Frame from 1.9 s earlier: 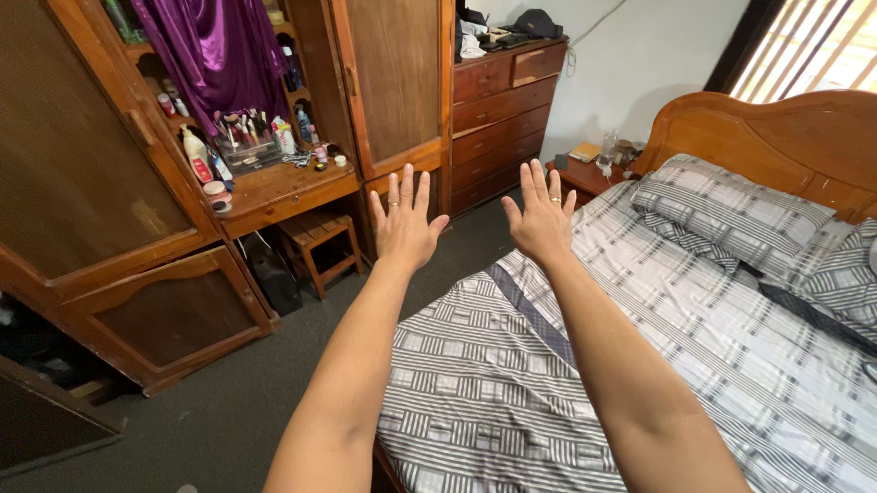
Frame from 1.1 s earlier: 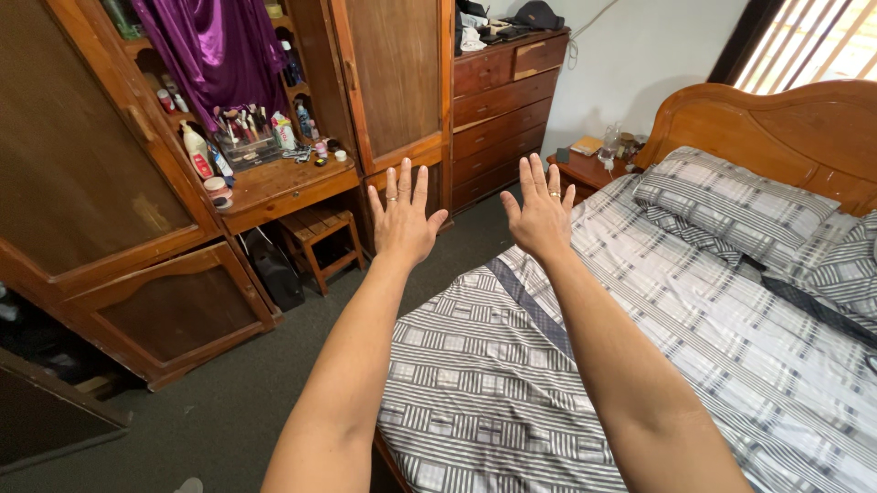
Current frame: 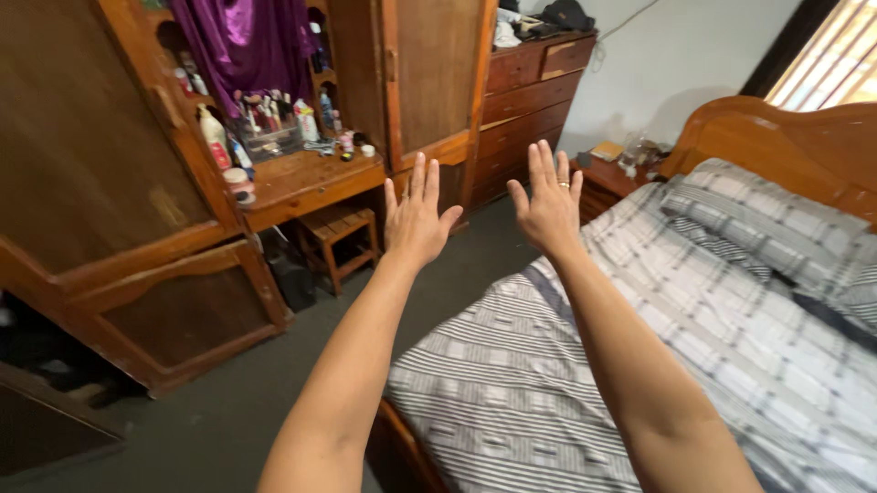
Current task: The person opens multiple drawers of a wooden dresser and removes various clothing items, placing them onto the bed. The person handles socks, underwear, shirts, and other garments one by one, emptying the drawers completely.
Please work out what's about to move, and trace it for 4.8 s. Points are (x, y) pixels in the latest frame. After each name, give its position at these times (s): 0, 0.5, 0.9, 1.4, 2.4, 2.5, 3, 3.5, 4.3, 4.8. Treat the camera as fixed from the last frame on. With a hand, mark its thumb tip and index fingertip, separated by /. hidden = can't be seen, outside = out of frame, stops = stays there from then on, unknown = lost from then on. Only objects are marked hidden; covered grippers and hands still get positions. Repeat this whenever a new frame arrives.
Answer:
wooden drawer with chipped veneer: (567, 56) (567, 56) (567, 56) (567, 56) (567, 56) (567, 56) (567, 56) (567, 56) (588, 46) (600, 46)
left hand: (459, 211)/(430, 162) (352, 165)/(326, 121) (354, 142)/(364, 105) (391, 88)/(401, 63) (529, 63)/(528, 54) (540, 58)/(538, 49) (568, 53)/(565, 47) (560, 47)/(552, 44) (574, 49)/(569, 48) (595, 61)/(591, 61)
right hand: (512, 184)/(535, 146) (421, 144)/(443, 109) (433, 123)/(453, 98) (461, 95)/(479, 81) (561, 56)/(555, 62) (571, 51)/(563, 56) (596, 43)/(585, 51) (592, 43)/(582, 56) (588, 52)/(589, 59) (608, 62)/(609, 66)

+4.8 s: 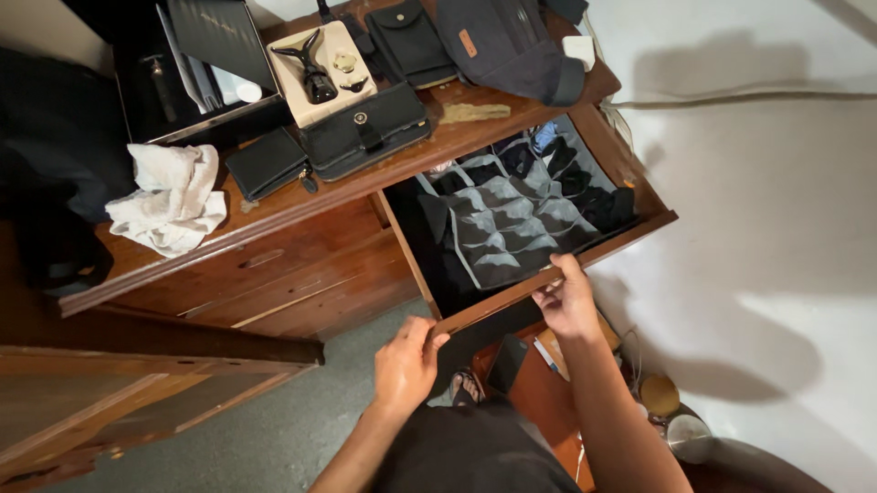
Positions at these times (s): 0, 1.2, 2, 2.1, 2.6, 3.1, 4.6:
wooden drawer with chipped veneer: (523, 226) (518, 222) (462, 270) stops
long black case: hidden hidden hidden hidden hidden (451, 199) (621, 302)
left hand: (444, 335)/(433, 327) (480, 295)/(475, 271) (469, 329)/(459, 309) (449, 337)/(439, 316) (448, 357)/(439, 337) (444, 339)/(437, 321) (427, 242)/(431, 176)
right hand: (556, 257)/(555, 267) (601, 206)/(616, 191) (410, 230)/(433, 203) (407, 235)/(434, 213) (418, 233)/(431, 218) (460, 231)/(458, 212) (585, 329)/(596, 310)

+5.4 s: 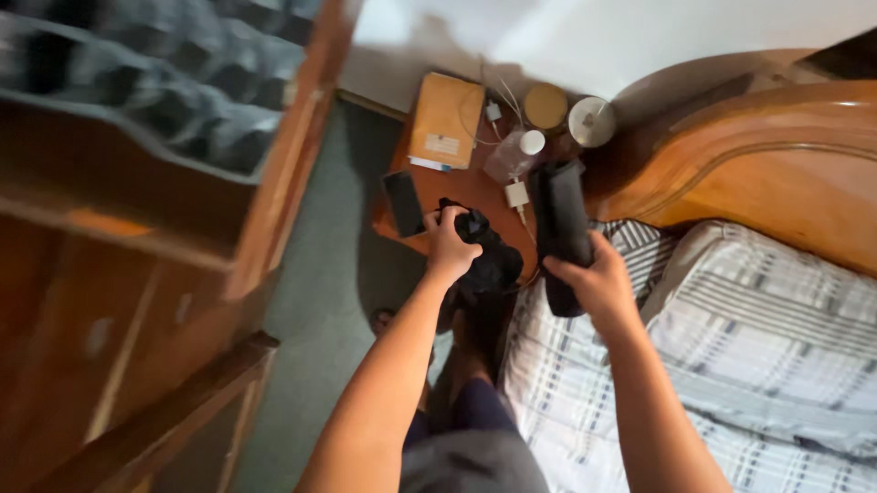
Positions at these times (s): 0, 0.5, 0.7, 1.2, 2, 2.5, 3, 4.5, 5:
long black case: (562, 236) (480, 198) (442, 204) (438, 211) (441, 210) (443, 210) (443, 210) (434, 208) (433, 213)
bunched black garment: (482, 253) (488, 228) (490, 220) stops
left hand: (476, 246)/(463, 213) (481, 230)/(454, 204) (456, 256)/(439, 244) (427, 284)/(409, 274) (450, 238)/(447, 230) (432, 236)/(425, 229) (435, 255)/(433, 237) (400, 262)/(395, 247) (263, 337)/(263, 323)
right hand: (547, 262)/(560, 240) (483, 229)/(496, 211) (458, 227)/(463, 206) (458, 233)/(492, 195) (460, 274)/(465, 262) (467, 303)/(467, 293) (467, 296)/(468, 288) (440, 242)/(442, 234) (431, 102)/(435, 87)

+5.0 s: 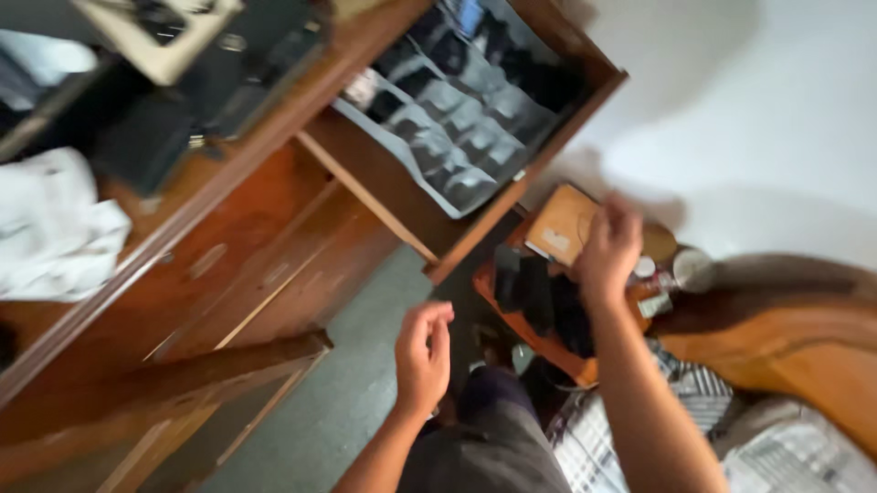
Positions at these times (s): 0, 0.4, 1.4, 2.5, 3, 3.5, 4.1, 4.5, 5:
gray fabric drawer organizer: (459, 110) (464, 97) (521, 103) (545, 489) (482, 491) outside (609, 429) (623, 388) (624, 388)
left hand: (441, 318)/(446, 309) (442, 181)/(411, 168) (431, 172)/(438, 162) (445, 453)/(449, 415) (400, 452)/(404, 423) (464, 440)/(473, 415) (521, 396)/(524, 373) (541, 356)/(542, 336) (537, 356)/(524, 326)
right hand: (602, 213)/(607, 205) (571, 56)/(571, 47) (613, 31)/(610, 27) outside outside outside (651, 483)/(653, 482) (649, 439)/(657, 441) (646, 440)/(675, 448)

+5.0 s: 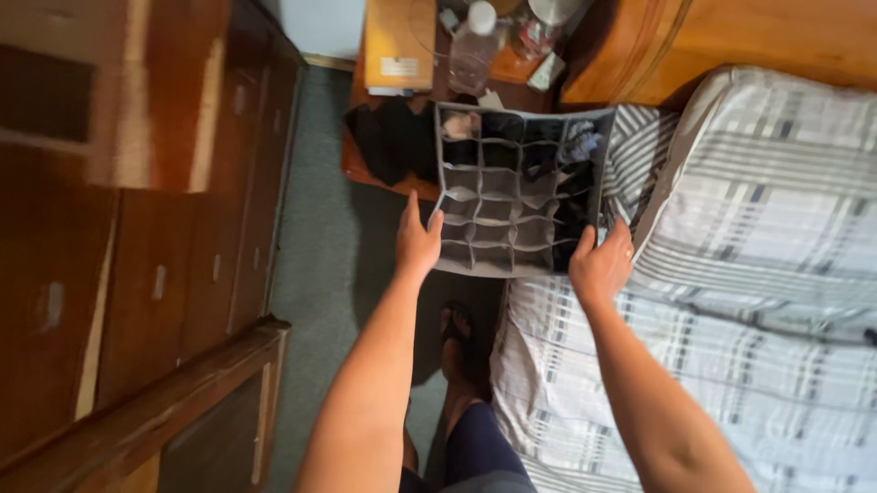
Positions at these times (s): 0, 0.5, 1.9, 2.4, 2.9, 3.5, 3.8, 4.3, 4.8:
reddish wooden drawer: (49, 308) (49, 308) (19, 314) (13, 327) (20, 343) outside stops
gray fabric drawer organizer: (518, 189) (487, 223) stops
left hand: (441, 215)/(413, 192) (160, 376)/(182, 353) outside/(5, 409) outside/(53, 370) (76, 384)/(106, 374) outside outside outside unknown
right hand: (588, 232)/(620, 221) (296, 306)/(301, 285) (47, 283)/(9, 206) unknown

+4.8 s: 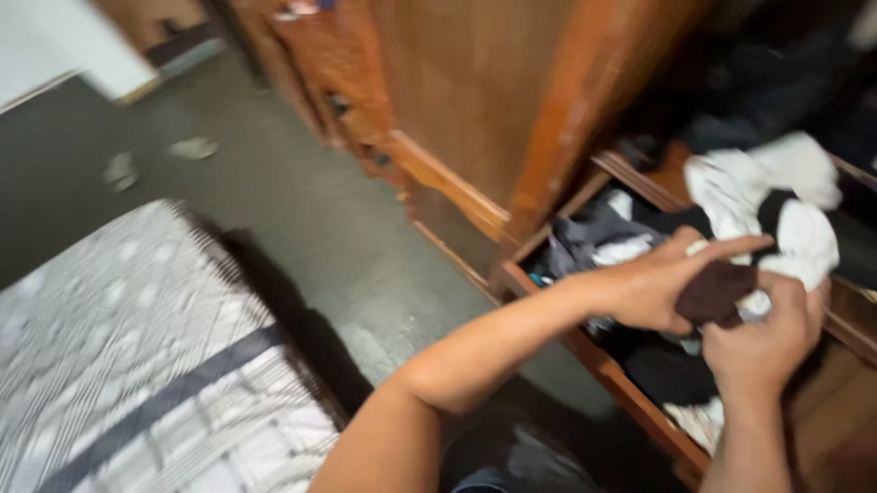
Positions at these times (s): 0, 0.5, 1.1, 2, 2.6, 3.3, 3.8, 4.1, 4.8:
bunch of white, brown and dark socks: (733, 267) outside outside outside outside outside outside hidden hidden
bunch of cream and black garments: hidden hidden (626, 299) (626, 299) (624, 305) (711, 327) outside outside outside
left hand: (689, 335)/(768, 238) outside outside (378, 489)/outside (586, 298)/(608, 290) (715, 341)/(772, 359) outside outside (585, 402)/(646, 413)
right hand: (715, 287)/(747, 291) outside outside outside (590, 325)/(647, 338) (730, 423)/(795, 427) outside outside (478, 485)/outside

